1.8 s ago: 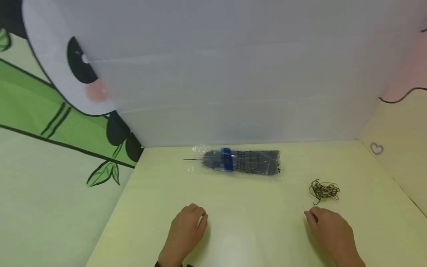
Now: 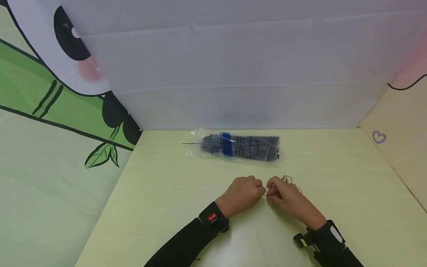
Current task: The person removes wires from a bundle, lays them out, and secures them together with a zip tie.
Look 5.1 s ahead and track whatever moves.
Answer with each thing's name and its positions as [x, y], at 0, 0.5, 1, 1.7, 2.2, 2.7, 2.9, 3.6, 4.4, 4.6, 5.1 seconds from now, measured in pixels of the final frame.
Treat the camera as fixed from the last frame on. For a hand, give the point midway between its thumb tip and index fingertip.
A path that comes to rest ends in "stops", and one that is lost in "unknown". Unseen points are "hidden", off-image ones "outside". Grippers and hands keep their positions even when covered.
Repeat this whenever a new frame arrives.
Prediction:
tangled wire bundle: [290, 184] [313, 174] [329, 172] [349, 176] [334, 184] [337, 184] [336, 185] [351, 173] stops
dark green wire: [266, 195] [259, 185] [258, 179] [250, 177] [251, 176] [256, 174] [257, 178] [248, 177] [257, 184] [257, 189] [262, 181]
left hand: [252, 193] [222, 186] [200, 187] [180, 188] [177, 188] [176, 184] [174, 184] [167, 188] [165, 191] [168, 193] [172, 193]
right hand: [262, 193] [284, 189] [297, 179] [314, 179] [326, 175] [340, 173] [332, 174] [317, 181] [330, 201] [333, 205] [330, 191]

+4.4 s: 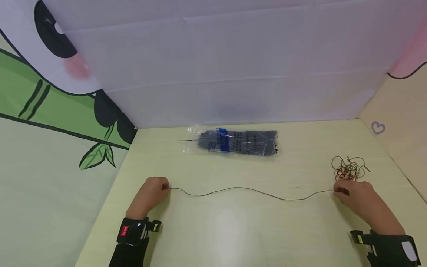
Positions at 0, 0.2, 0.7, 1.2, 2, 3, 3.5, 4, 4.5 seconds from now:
tangled wire bundle: [349, 168] [349, 168] [349, 168] [349, 163] [295, 170] [290, 160] [277, 168] [260, 168] [229, 168]
red wire: hidden hidden hidden hidden hidden [298, 168] [297, 161] [288, 160] [275, 160]
left hand: [163, 190] [166, 191] [171, 191] [171, 190] [248, 166] [273, 161] [265, 157] [248, 157] [224, 156]
right hand: [327, 194] [330, 198] [326, 184] [330, 181] [288, 171] [300, 173] [312, 169] stops

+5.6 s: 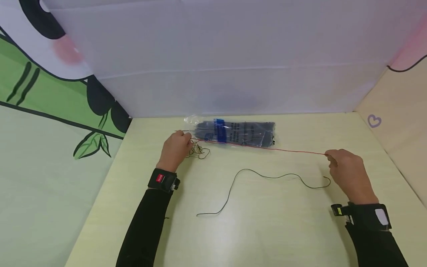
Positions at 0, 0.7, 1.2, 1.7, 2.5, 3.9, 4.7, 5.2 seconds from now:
tangled wire bundle: [197, 149] [192, 149] [192, 149] [192, 149] [192, 149] [216, 156] [225, 157] [252, 153]
red wire: [260, 148] [259, 153] [255, 177] [257, 192] stops
left hand: [182, 142] [179, 143] [179, 178] [191, 194] [188, 167] [206, 154] [177, 146] [160, 143]
right hand: [320, 159] [331, 167] [331, 176] [321, 184] [303, 181] [215, 149] [230, 144] [245, 140]

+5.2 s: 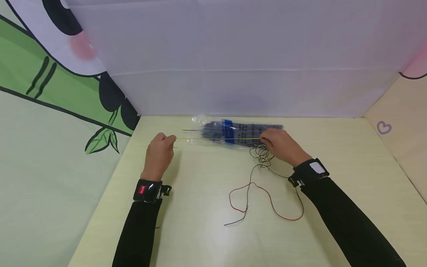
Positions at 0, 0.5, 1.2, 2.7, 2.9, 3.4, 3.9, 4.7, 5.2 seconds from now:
tangled wire bundle: [262, 154] [275, 152] [274, 146] [337, 149] [340, 150] [348, 153] [357, 156] stops
dark green wire: [262, 165] [262, 165] [262, 165] [262, 165] [262, 165] [262, 165] [262, 165] [262, 165] [307, 162]
red wire: [268, 193] [268, 193] [268, 193] [268, 193] [268, 193] [268, 193] [268, 193] [268, 193] [280, 212]
yellow wire: [218, 139] [228, 143] [236, 147] [268, 146] [266, 146] [265, 146] [281, 176] [273, 176] [272, 175]
left hand: [168, 141] [175, 142] [191, 147] [192, 151] [188, 149] [180, 149] [187, 178] [202, 177] [264, 206]
right hand: [254, 141] [267, 141] [277, 140] [338, 143] [338, 144] [340, 146] [372, 177] [334, 182] [293, 182]

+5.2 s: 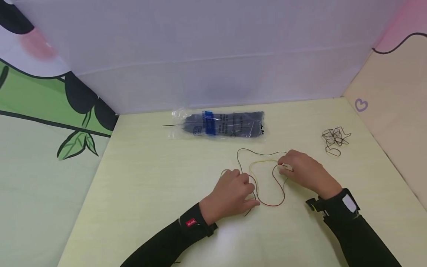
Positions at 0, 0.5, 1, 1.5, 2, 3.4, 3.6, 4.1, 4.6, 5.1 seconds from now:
dark green wire: [257, 154] [256, 149] [255, 148] [256, 150] [253, 153] [262, 159] [255, 160] [249, 162] [245, 170] [245, 168]
red wire: [260, 201] [256, 202] [250, 214] [249, 198] [252, 185] [265, 181] [262, 182] [256, 179] [251, 170] [249, 166]
yellow wire: [254, 164] [250, 162] [246, 163] [247, 168] [250, 167] [268, 168] [265, 166] [259, 162] [253, 155] [251, 153]
left hand: [245, 196] [232, 193] [213, 187] [205, 185] [201, 187] [238, 164] [231, 165] [214, 165] [205, 176] [206, 178]
right hand: [273, 169] [267, 170] [268, 192] [280, 196] [290, 176] [293, 165] [294, 167] [294, 173] stops

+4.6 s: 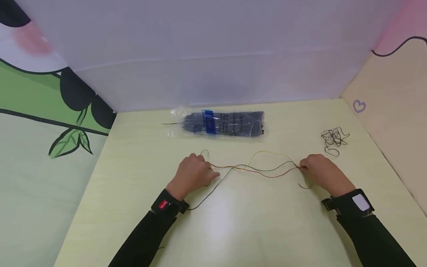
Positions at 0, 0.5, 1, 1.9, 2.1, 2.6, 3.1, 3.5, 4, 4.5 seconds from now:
tangled wire bundle: [334, 139] [334, 139] [334, 139] [324, 133] [297, 134] [279, 143] [283, 140] [312, 145] [327, 153] [330, 166]
dark green wire: [246, 169] [247, 167] [250, 170] [243, 178] stops
red wire: [253, 169] [252, 165] [254, 150] [248, 159] stops
yellow wire: [255, 154] [254, 152] [252, 145] [251, 152] stops
black wire: hidden hidden hidden [308, 136] [288, 135] [272, 147] [268, 138] [269, 133] [262, 141] [264, 149]
left hand: [206, 175] [207, 177] [215, 176] [210, 158] [223, 141] [260, 148] [234, 141] [206, 134] [183, 147] [171, 159]
right hand: [295, 172] [294, 174] [285, 168] [306, 146] [288, 142] [270, 151] [283, 143] [311, 138] [323, 143] [342, 144]

